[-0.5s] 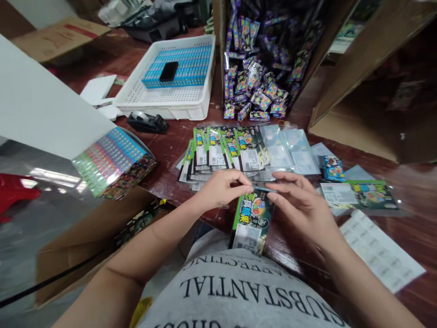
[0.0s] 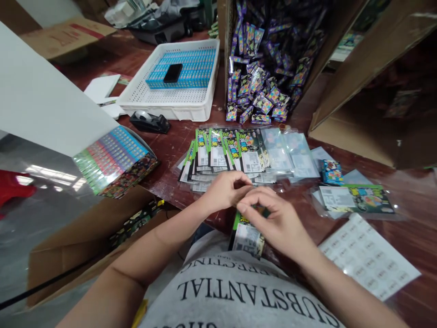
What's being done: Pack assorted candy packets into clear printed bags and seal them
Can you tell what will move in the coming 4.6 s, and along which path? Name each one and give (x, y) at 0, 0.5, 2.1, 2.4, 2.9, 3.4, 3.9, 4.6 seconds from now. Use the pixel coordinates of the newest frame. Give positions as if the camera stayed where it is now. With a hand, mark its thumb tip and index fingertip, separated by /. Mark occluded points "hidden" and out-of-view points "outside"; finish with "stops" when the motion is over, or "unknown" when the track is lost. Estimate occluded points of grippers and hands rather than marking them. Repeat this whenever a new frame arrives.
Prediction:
clear printed candy bag: (249, 227) (253, 222) (77, 134) (89, 148) (84, 148) (81, 146) (77, 151) (86, 149)
green printed display box of candy bags: (116, 162) (116, 162) (116, 162) (116, 162) (116, 162) (116, 162) (116, 162) (116, 172)
left hand: (254, 188)/(252, 189) (256, 191)/(259, 191) (112, 144)/(111, 142) (112, 151)/(115, 150) (74, 158)/(83, 156) (65, 163)/(68, 152) (62, 167)/(62, 159) (68, 169)/(74, 161)
right hand: (248, 202)/(249, 208) (263, 194)/(269, 193) (85, 128)/(71, 126) (101, 143)/(95, 143) (94, 140)/(96, 145) (92, 142)/(85, 143) (86, 146)/(79, 147) (106, 143)/(96, 140)

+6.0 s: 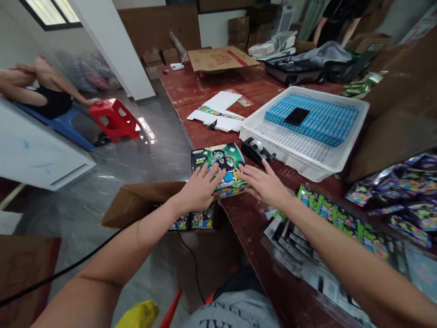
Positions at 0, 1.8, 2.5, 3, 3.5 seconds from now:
green printed display box of candy bags: (220, 169) (223, 159) (224, 158) (224, 161) (224, 163)
left hand: (212, 196)/(225, 174) (222, 189)/(226, 168) (222, 188)/(227, 167) (225, 193)/(228, 168) (234, 188)/(228, 170)
right hand: (247, 188)/(235, 176) (258, 163)/(267, 154) (265, 162)/(267, 166) (264, 173)/(264, 173) (233, 189)/(242, 187)

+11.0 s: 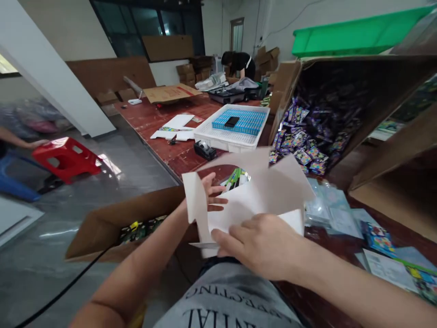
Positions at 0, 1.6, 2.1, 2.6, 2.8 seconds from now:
white folding display box with printed sides: (247, 200) (246, 244) (248, 238) (194, 157) (183, 147)
left hand: (210, 180)/(214, 179) (223, 222)/(218, 212) (227, 223)/(225, 204) (159, 179)/(161, 128) (182, 175)/(194, 155)
right hand: (225, 246)/(222, 236) (253, 234)/(256, 225) (256, 226)/(260, 216) (245, 197)/(250, 174) (242, 185)/(245, 170)

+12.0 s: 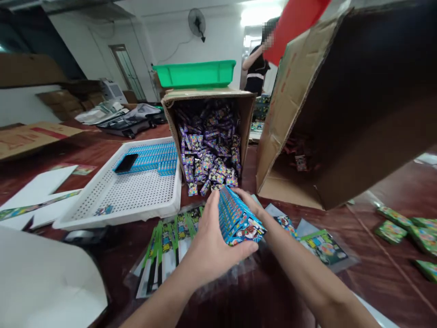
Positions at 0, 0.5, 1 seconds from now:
row of small blue candy boxes: (236, 217) (260, 232) (260, 236)
left hand: (248, 241)/(218, 190) (288, 266)/(260, 216) (310, 268)/(286, 222)

